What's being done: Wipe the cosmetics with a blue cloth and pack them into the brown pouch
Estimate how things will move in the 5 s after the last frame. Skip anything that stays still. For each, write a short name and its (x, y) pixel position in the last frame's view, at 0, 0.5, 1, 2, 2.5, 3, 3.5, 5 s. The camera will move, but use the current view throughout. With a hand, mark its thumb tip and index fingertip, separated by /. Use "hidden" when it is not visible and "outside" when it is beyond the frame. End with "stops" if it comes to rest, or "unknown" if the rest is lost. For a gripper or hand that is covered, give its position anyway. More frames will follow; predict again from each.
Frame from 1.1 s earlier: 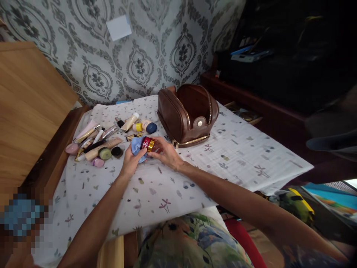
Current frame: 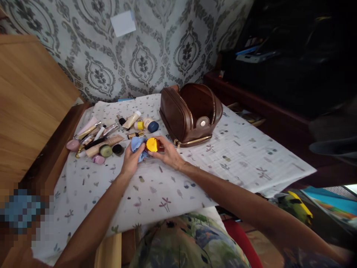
blue cloth: (138, 146) (146, 149) (151, 153) (141, 146) (149, 133) (181, 119) (181, 123) hidden
red jar with gold lid: (152, 145) (156, 148) (156, 147) (156, 141) (169, 128) (200, 94) (181, 106) (183, 111)
left hand: (145, 143)/(144, 141) (154, 152)/(148, 142) (152, 154)/(156, 148) (147, 145)/(144, 154) (155, 130)/(149, 125) (178, 122)/(190, 108) (176, 127)/(189, 114) unknown
right hand: (147, 153)/(150, 140) (149, 156)/(150, 146) (151, 156)/(150, 146) (149, 149)/(152, 133) (165, 137)/(168, 115) (197, 100)/(204, 81) (182, 110)/(182, 104) unknown

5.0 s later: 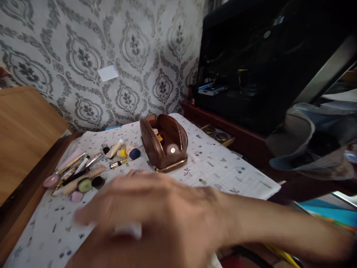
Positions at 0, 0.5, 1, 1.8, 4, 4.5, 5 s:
blue cloth: hidden (138, 184) (134, 177) (123, 172) (116, 176) (113, 176) (118, 175)
cream bottle with navy cap: (133, 152) (133, 152) (133, 152) (132, 153) (126, 169) (124, 173) (127, 168)

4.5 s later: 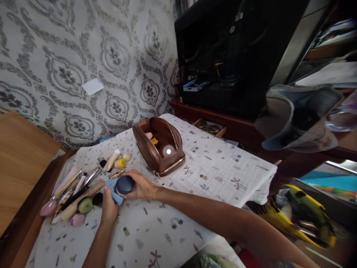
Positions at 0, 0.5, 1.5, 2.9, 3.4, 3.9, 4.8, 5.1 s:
blue cloth: (114, 191) (118, 189) (114, 190) (115, 198) (121, 187) (137, 152) (123, 185) (119, 175)
cream bottle with navy cap: (124, 185) (127, 179) (121, 190) (123, 191) (124, 169) (143, 136) (132, 169) (130, 161)
left hand: (105, 182)/(119, 178) (115, 183)/(122, 175) (107, 181)/(119, 177) (114, 179)/(121, 183) (121, 170)/(124, 173) (135, 135)/(140, 139) (118, 157)/(128, 166) (119, 156)/(128, 160)
right hand: (121, 199)/(120, 178) (122, 192)/(125, 172) (121, 206)/(117, 184) (120, 204)/(114, 186) (116, 183)/(118, 160) (137, 143)/(139, 127) (133, 184)/(122, 162) (132, 166)/(132, 149)

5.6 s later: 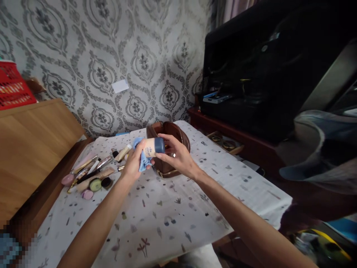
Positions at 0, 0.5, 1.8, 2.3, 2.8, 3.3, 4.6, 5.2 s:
blue cloth: (142, 155) (148, 148) (154, 151) (154, 151) (154, 152) (154, 151) (115, 162) (125, 171)
cream bottle with navy cap: (153, 147) (162, 144) (163, 124) (159, 127) (155, 129) hidden (158, 130) (158, 130)
beige tube with white cap: (123, 153) (123, 153) (123, 153) (123, 153) (123, 153) (123, 153) (123, 154) (136, 163)
left hand: (147, 138)/(151, 145) (157, 138)/(158, 142) (148, 150)/(161, 142) (148, 152)/(160, 143) (149, 152)/(161, 143) (148, 153)/(160, 141) (119, 162)/(119, 159) (124, 175)/(129, 165)
right hand: (155, 155)/(156, 135) (165, 141)/(164, 141) (162, 125)/(164, 118) unknown

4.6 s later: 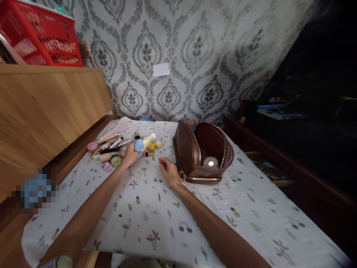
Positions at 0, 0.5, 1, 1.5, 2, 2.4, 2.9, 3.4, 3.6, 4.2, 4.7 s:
blue cloth: (138, 146) (147, 159) (130, 131) (148, 152) (116, 133) (124, 140) (138, 134) (142, 136) (141, 136) (143, 141) (139, 142)
beige tube with white cap: (148, 141) (158, 154) stops
black bottle with silver top: (137, 137) (137, 137) (137, 137) (137, 137) (137, 137) (137, 137) (137, 137) (137, 137) (137, 137) (144, 148) (144, 139)
left hand: (142, 147)/(143, 145) (144, 162)/(152, 154) (138, 130)/(138, 131) (145, 153)/(151, 147) (119, 135)/(119, 132) (121, 142)/(122, 138) (136, 138)/(135, 136) (142, 140)/(137, 135) (143, 142)/(137, 136) (140, 145)/(139, 137) (144, 147)/(142, 140)

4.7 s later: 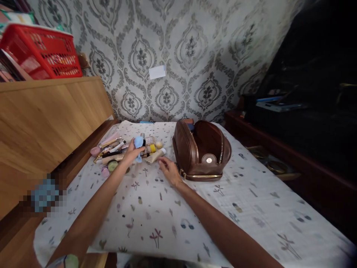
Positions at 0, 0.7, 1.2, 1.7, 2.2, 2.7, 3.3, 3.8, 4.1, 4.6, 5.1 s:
blue cloth: (138, 144) (145, 164) (135, 172) (135, 172) (138, 169) (148, 171) (147, 173) (150, 174) (139, 178) (138, 172) (142, 175)
black bottle with silver top: (143, 141) (153, 172) (154, 177) (153, 175) (148, 173) (156, 166) (156, 173) (158, 172) (153, 175) stops
left hand: (144, 148)/(141, 142) (145, 164)/(148, 156) (142, 164)/(138, 168) (140, 162)/(138, 167) (138, 159)/(145, 159) (159, 185)/(154, 179) (151, 185)/(153, 177) (150, 172)/(157, 167) (144, 175)/(144, 178) (141, 172)/(144, 167) (143, 176)/(143, 175)
right hand: (158, 162)/(155, 160) (151, 179)/(154, 179) (154, 185)/(150, 172) (152, 182)/(156, 174) (148, 178)/(155, 187) (150, 176)/(153, 187) (154, 171)/(157, 177) (157, 169)/(160, 170) (158, 168)/(161, 171) (158, 169)/(161, 168) (158, 169)/(160, 164)

